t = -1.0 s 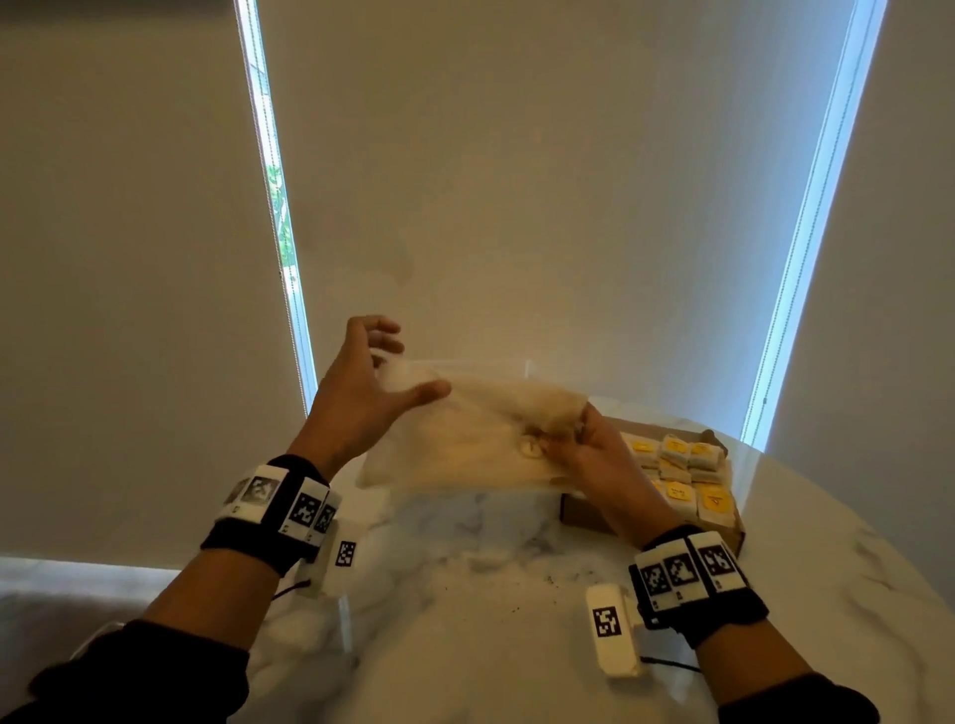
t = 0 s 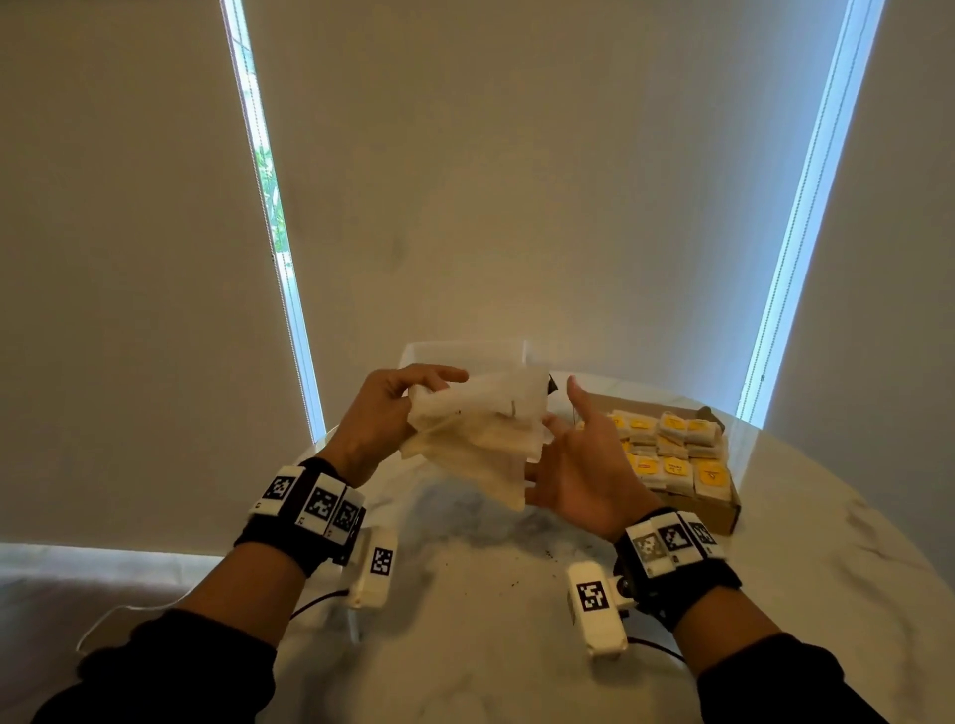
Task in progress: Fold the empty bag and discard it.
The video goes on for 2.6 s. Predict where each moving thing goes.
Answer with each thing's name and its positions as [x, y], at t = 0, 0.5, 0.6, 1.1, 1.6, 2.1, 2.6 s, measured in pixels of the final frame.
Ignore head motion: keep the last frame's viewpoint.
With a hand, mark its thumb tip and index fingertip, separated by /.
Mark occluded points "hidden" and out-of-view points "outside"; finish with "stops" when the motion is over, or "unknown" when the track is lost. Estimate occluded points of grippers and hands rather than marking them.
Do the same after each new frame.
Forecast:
translucent beige bag: [480, 430] [499, 417] [501, 419] [533, 392] [515, 418] [150, 485] [195, 683]
left hand: [445, 403]/[457, 400] [465, 400]/[460, 400] [477, 416]/[462, 409] [500, 399]/[523, 380] [476, 420]/[475, 415] [141, 480]/[132, 469] [227, 713]/outside
right hand: [554, 388]/[502, 407] [540, 406]/[537, 400] [546, 394]/[544, 405] [519, 414]/[530, 378] [526, 409]/[541, 385] [350, 496]/[344, 485] [300, 525]/[286, 527]

